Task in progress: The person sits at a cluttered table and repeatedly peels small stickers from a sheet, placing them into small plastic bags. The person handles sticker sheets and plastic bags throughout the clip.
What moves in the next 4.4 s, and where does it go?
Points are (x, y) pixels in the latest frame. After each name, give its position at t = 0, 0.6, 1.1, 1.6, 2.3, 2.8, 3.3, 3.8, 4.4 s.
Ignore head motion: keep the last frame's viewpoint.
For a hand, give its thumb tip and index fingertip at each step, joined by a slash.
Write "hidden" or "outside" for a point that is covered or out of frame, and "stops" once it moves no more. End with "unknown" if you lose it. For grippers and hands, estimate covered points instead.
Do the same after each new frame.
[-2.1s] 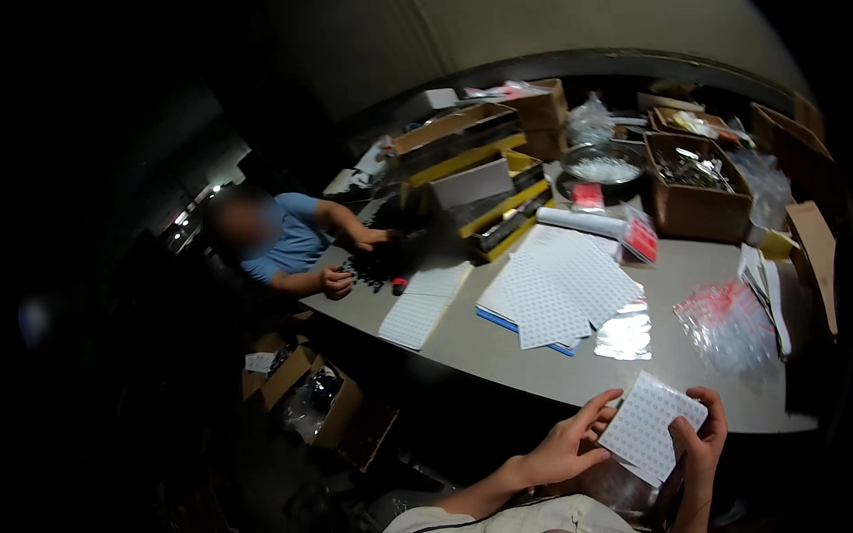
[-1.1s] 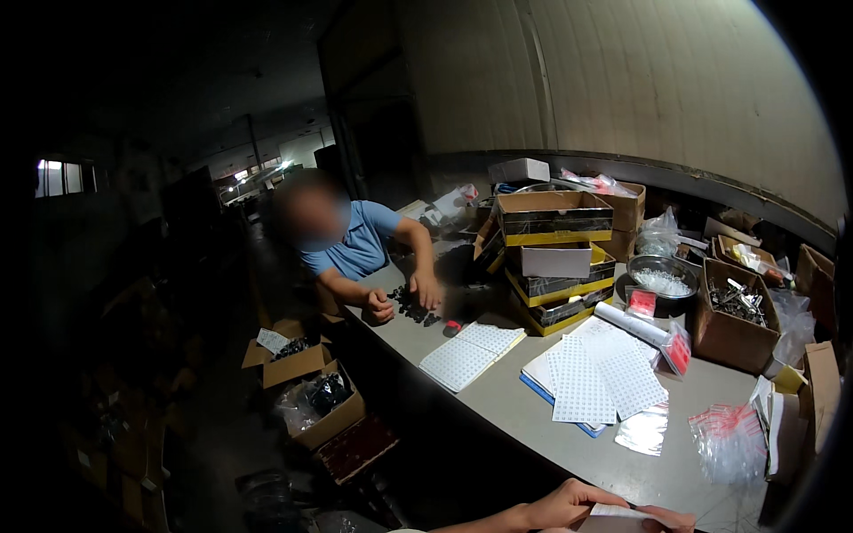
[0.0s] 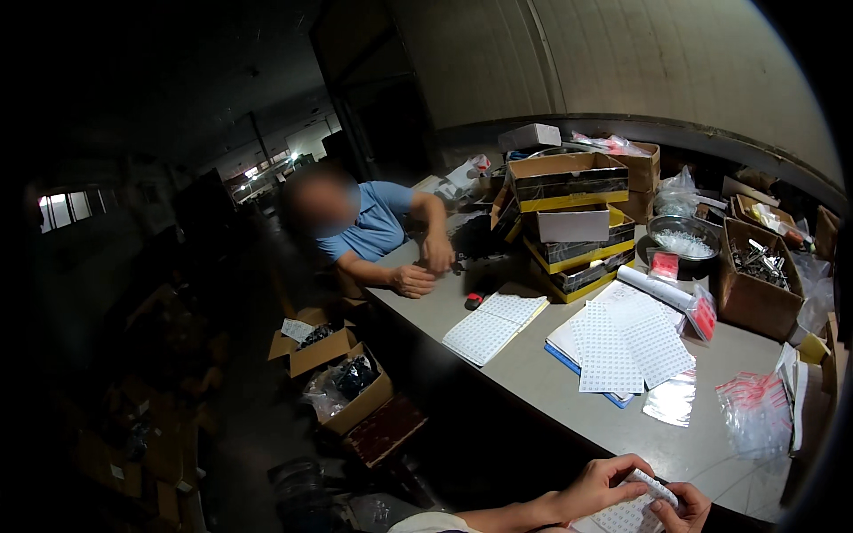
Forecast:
white numbered sticker sheet: (632, 508) (630, 509) (683, 485) (675, 482) (664, 484) (651, 504) (637, 513) (639, 523) (639, 474)
left hand: (644, 488)/(649, 475) (641, 490)/(647, 481) (591, 470)/(669, 487) (596, 484)/(682, 519) (588, 485)/(677, 524) (624, 469)/(633, 435) (630, 489)/(635, 473) (639, 491)/(640, 490) (629, 444)/(633, 440)
right hand: (656, 508)/(659, 489) (663, 503)/(666, 492) (701, 496)/(705, 484) (694, 501)/(701, 488) (687, 498)/(698, 482) (679, 499)/(687, 492) (663, 512)/(671, 502) (668, 517)/(678, 516) (717, 464)/(736, 443)

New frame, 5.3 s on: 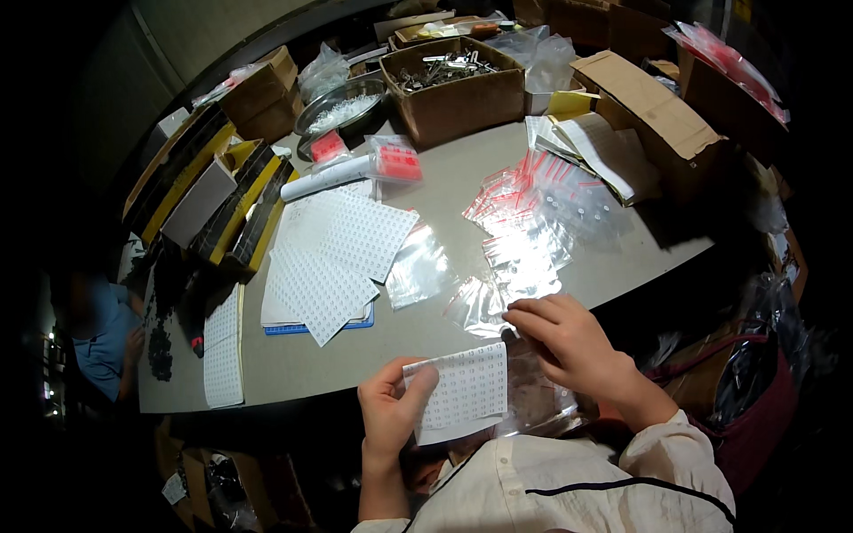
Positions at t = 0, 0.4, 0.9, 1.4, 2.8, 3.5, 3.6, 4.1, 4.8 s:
white numbered sticker sheet: (461, 393) (466, 398) (472, 397) (414, 380) (433, 380) (438, 377) stops
small clear zip bag: hidden hidden hidden hidden (471, 254) (471, 254) (471, 254) (471, 254) (478, 275)
left hand: (431, 371)/(433, 364) (443, 375)/(444, 367) (443, 371)/(446, 366) (361, 354)/(365, 348) (390, 359)/(392, 351) (407, 357)/(408, 349) stops
right hand: (538, 347)/(515, 324) (522, 358)/(507, 343) (514, 311)/(516, 300) (522, 318)/(526, 291) (519, 320)/(515, 304) (468, 345)/(462, 330) (466, 346)/(458, 332) (503, 293)/(499, 281) (498, 273)/(507, 259)

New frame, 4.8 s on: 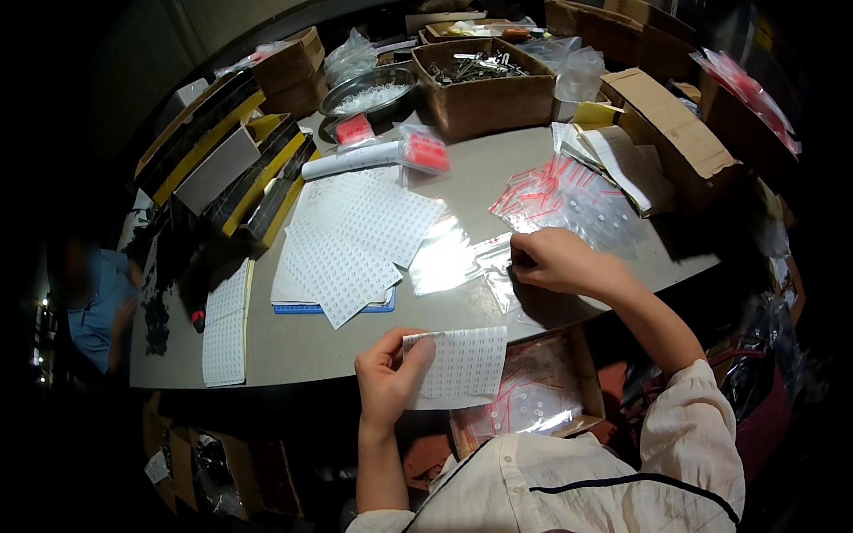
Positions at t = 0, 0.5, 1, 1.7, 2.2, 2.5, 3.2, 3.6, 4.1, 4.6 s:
white numbered sticker sheet: (456, 368) (456, 366) (448, 370) (492, 375) (480, 355) (462, 356) (460, 358) (460, 361) (459, 359) (487, 367)
small clear zip bag: (498, 270) (503, 287) (495, 301) hidden hidden hidden hidden hidden hidden hidden
small clear zip bag: hidden hidden hidden hidden hidden (546, 269) (540, 297) hidden hidden hidden
small clear zip bag: hidden hidden hidden hidden hidden hidden hidden (545, 250) (536, 268) (549, 334)
left hand: (426, 343)/(429, 340) (424, 342)/(425, 337) (408, 339)/(409, 332) (464, 341)/(466, 339) (442, 317)/(445, 321) (420, 318)/(424, 326) (417, 322)/(421, 325) (413, 324)/(418, 329) (416, 323)/(421, 325) (444, 331)/(452, 331)
right hand: (518, 270)/(527, 258) (557, 288)/(558, 275) (546, 338)/(525, 304) (512, 345)/(510, 331) (549, 311)/(542, 298) (560, 325)/(557, 313) (556, 295)/(565, 282) (555, 300)/(567, 281) (557, 275)/(553, 261) (544, 333)/(544, 305)

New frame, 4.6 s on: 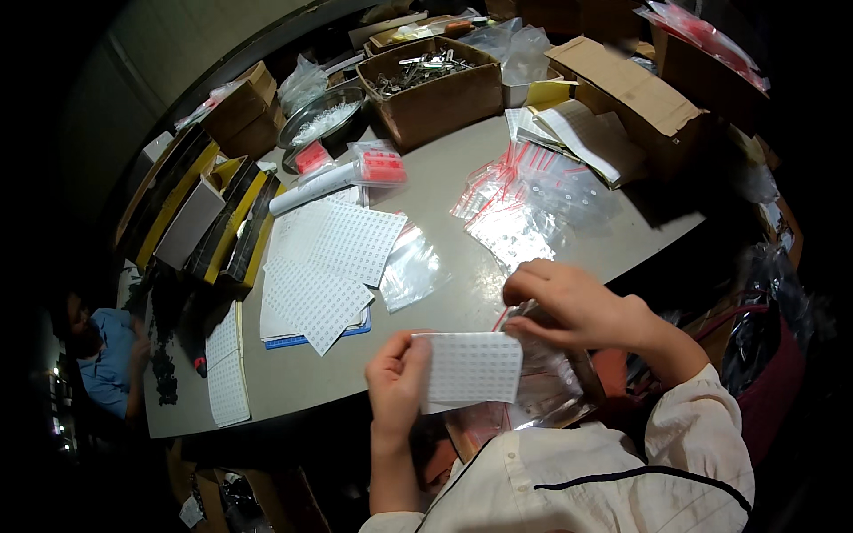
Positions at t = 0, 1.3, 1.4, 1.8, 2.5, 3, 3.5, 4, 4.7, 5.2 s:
white numbered sticker sheet: (471, 369) (465, 381) (465, 382) (443, 371) (443, 375) (442, 375) (444, 375) (498, 383) (459, 358) (457, 360)
small clear zip bag: hidden hidden hidden (520, 253) (512, 288) hidden hidden hidden hidden hidden
small clear zip bag: hidden hidden hidden hidden hidden (517, 259) (530, 345) hidden hidden hidden
small clear zip bag: hidden hidden hidden hidden hidden hidden (518, 251) (518, 251) (508, 256) (506, 305)
left hand: (421, 340)/(431, 338) (431, 329)/(433, 329) (422, 336)/(425, 342) (391, 339)/(402, 340) (392, 342)/(405, 341) (390, 343)/(402, 342) (392, 339)/(398, 342) (465, 340)/(471, 334) (410, 324)/(420, 316) (401, 329)/(413, 320)
right hand: (523, 326)/(518, 298) (467, 357)/(459, 340) (501, 350)/(487, 329) (546, 287)/(543, 278) (526, 282)/(534, 264) (529, 247)/(529, 236) (545, 323)/(559, 280) (486, 338)/(482, 322) (533, 252)/(537, 243) (535, 300)/(551, 274)

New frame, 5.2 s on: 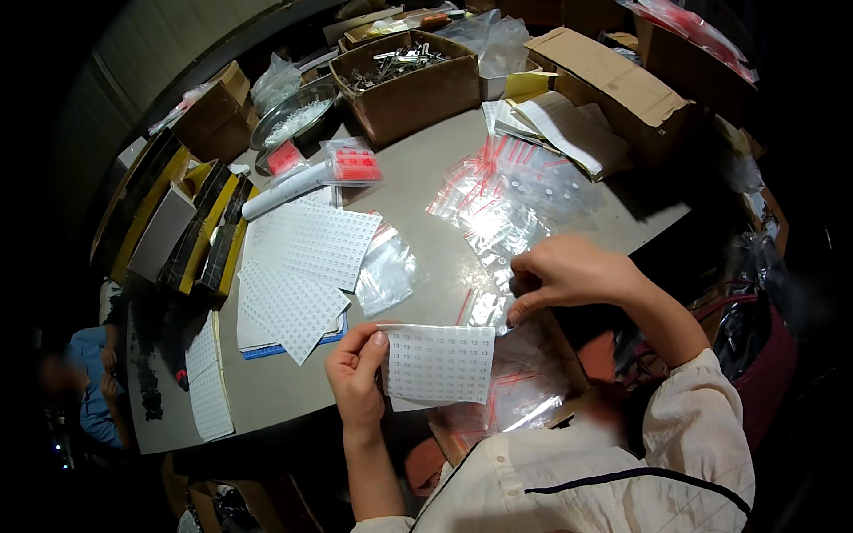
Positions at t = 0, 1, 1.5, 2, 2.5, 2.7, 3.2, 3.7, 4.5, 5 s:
white numbered sticker sheet: (439, 366) (443, 365) (477, 365) (490, 372) (493, 381) (497, 388) (494, 408) (474, 384) (436, 360) (428, 356)
small clear zip bag: hidden hidden hidden hidden hidden hidden hidden hidden (526, 236) (506, 305)
left hand: (379, 336)/(391, 326) (378, 341)/(389, 330) (446, 362)/(429, 341) (453, 363)/(445, 355) (468, 385)/(460, 370) (473, 389)/(468, 375) (462, 375)/(458, 368) (453, 355)/(449, 349) (400, 321)/(397, 321) (384, 323)/(379, 325)
right hand: (518, 301)/(534, 273) (518, 321)/(521, 288) (506, 343)/(487, 310) (520, 347)/(502, 316) (519, 349)/(501, 308) (513, 356)/(498, 328) (505, 365)/(497, 355) (510, 330)/(503, 313) (534, 223)/(537, 218) (518, 261)/(531, 244)

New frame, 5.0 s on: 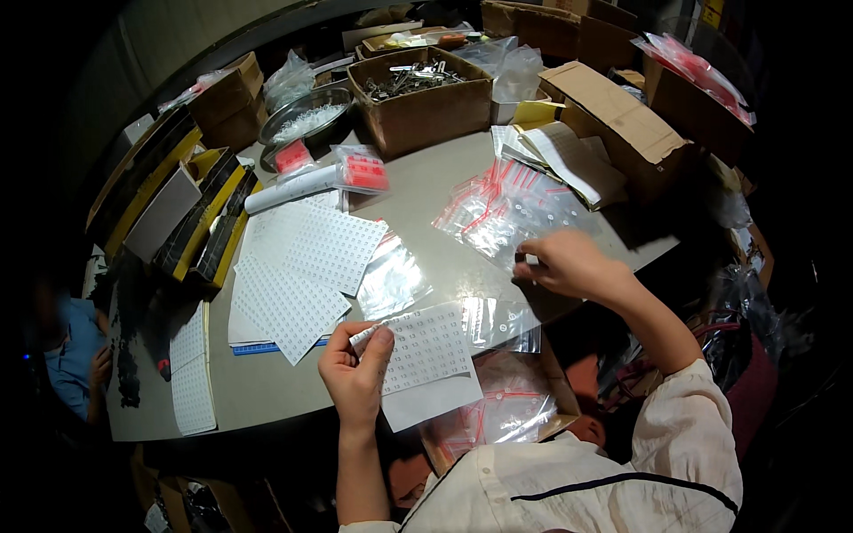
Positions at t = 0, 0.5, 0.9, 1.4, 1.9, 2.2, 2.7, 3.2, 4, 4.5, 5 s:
white numbered sticker sheet: (426, 365) (425, 368) (427, 367) (426, 370) (424, 365) (424, 366) (424, 365) (424, 361) (459, 369) (497, 372) (459, 374)
left hand: (385, 330)/(380, 331) (382, 330)/(377, 330) (382, 330)/(376, 329) (385, 332)/(380, 331) (383, 330)/(378, 328) (382, 332)/(376, 328) (382, 331)/(374, 327) (377, 331)/(371, 327) (410, 345)/(418, 332) (468, 358)/(476, 346) (428, 331)/(437, 328)
right hand: (516, 281)/(529, 266) (522, 306)/(515, 291) (523, 319)/(526, 298) (525, 325)/(529, 304) (539, 392)/(509, 383) (533, 417)/(515, 410) (519, 400)/(498, 388) (510, 393)/(504, 378) (561, 358)/(562, 346) (513, 345)/(510, 336) (500, 358)/(482, 353)

